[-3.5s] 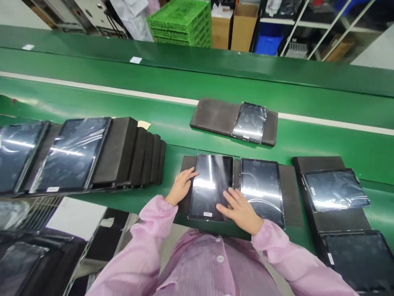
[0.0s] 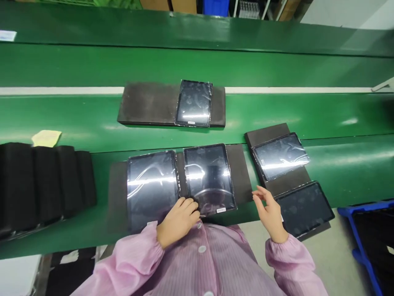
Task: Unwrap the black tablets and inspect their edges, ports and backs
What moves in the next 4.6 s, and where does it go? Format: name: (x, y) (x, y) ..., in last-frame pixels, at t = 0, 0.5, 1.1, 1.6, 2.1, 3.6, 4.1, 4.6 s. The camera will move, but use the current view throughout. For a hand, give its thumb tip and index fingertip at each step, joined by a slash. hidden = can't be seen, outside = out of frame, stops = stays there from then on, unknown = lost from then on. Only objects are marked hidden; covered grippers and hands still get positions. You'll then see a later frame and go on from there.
black tablet in clear film: (209, 179) (209, 179) (209, 179) (209, 179) (213, 190) hidden (135, 158) (143, 179)
left hand: (200, 216)/(198, 216) (131, 179)/(128, 187) (156, 192)/(157, 199) (179, 201)/(184, 199) (205, 152)/(197, 152) unknown
right hand: (255, 196)/(255, 187) (255, 192)/(254, 186) (239, 165)/(239, 165) (245, 174)/(244, 174) (221, 214)/(218, 216) (117, 209)/(119, 150) unknown

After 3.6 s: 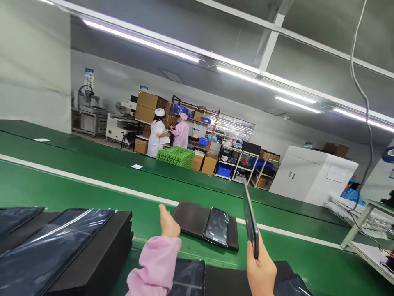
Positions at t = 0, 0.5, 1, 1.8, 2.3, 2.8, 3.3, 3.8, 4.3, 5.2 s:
black tablet in clear film: (251, 220) (240, 237) (228, 254) (228, 260) (221, 259) (235, 277) outside outside outside outside

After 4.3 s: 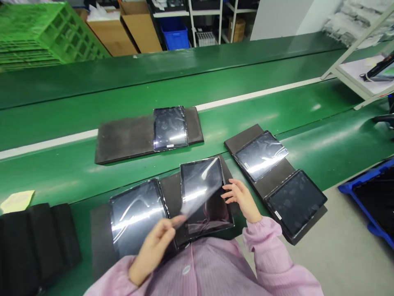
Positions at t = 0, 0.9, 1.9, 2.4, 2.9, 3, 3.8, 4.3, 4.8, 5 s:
black tablet in clear film: (139, 219) (139, 219) (142, 236) (114, 222) (102, 268) (103, 271) (101, 278) (100, 281) (139, 241) (151, 218)
black tablet in clear film: (206, 197) (210, 200) (137, 231) (109, 233) (91, 288) (92, 291) outside outside (130, 262) (140, 225)
left hand: (174, 227)/(172, 233) (189, 236)/(195, 234) (102, 247)/(109, 236) (49, 254)/(71, 233) outside/(59, 268) outside/(77, 279) outside/(58, 291) outside/(58, 293) (89, 272)/(103, 243) (109, 214)/(132, 209)
right hand: (232, 182)/(230, 181) (215, 186)/(223, 179) (134, 222)/(144, 211) (120, 239)/(130, 213) outside/(115, 253) outside/(115, 260) outside/(107, 265) outside/(109, 264) (146, 243)/(146, 217) (142, 235)/(146, 214)

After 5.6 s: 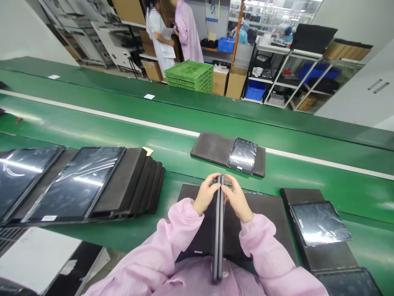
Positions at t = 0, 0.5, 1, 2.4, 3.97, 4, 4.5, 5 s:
black tablet in clear film: (221, 229) (215, 229) (216, 228) (219, 228) (230, 249) (230, 249) (229, 228) (231, 237)
black tablet in clear film: (216, 229) (211, 229) (211, 228) (214, 228) (224, 249) (224, 249) (224, 228) (224, 236)
left hand: (219, 184)/(220, 175) (215, 183)/(217, 176) (215, 183)/(217, 176) (219, 189)/(221, 175) (221, 191)/(233, 187) (221, 191)/(234, 188) (221, 179)/(231, 180) (223, 207)/(227, 181)
right hand: (222, 186)/(224, 178) (217, 184)/(217, 178) (216, 184)/(217, 178) (219, 190)/(220, 177) (229, 195)/(227, 182) (229, 195)/(227, 182) (229, 183)/(225, 176) (242, 211)/(245, 188)

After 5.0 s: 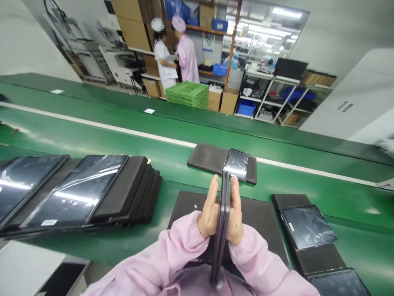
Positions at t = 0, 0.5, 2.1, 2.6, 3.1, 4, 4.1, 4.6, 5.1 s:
black tablet in clear film: (224, 226) hidden (264, 260) (223, 267) (227, 251) (270, 220) (265, 230) (264, 269) (264, 269)
black tablet in clear film: (219, 226) (246, 252) (241, 213) (189, 216) (194, 221) (187, 222) (193, 225) (213, 225) (231, 228)
left hand: (217, 202)/(220, 181) (240, 207)/(248, 179) (224, 243)/(227, 227) (209, 250)/(211, 235) (206, 267)/(206, 246) (179, 234)/(176, 224) (183, 235)/(181, 225) (195, 259)/(203, 237) (206, 263)/(211, 249)
right hand: (233, 204)/(235, 185) (259, 200)/(250, 175) (276, 195)/(260, 193) (217, 245)/(218, 252) (238, 285)/(246, 293) (259, 224)/(258, 215) (248, 223)/(247, 217) (240, 217)/(247, 233) (206, 261)/(211, 285)

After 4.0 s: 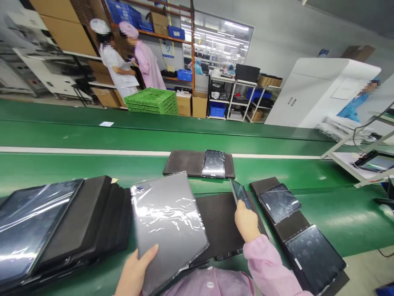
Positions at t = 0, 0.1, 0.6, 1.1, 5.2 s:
black tablet in clear film: (243, 201) (241, 212) (241, 219) stops
black tablet in clear film: (169, 230) (176, 231) (196, 222) (212, 218) (196, 228)
left hand: (162, 243)/(158, 236) (165, 242)/(163, 235) (180, 260)/(187, 237) (192, 260)/(196, 245) (210, 201)/(211, 199)
right hand: (240, 210)/(238, 203) (231, 213)/(230, 208) (218, 207)/(226, 219) (188, 254)/(196, 273) (277, 203)/(280, 194)

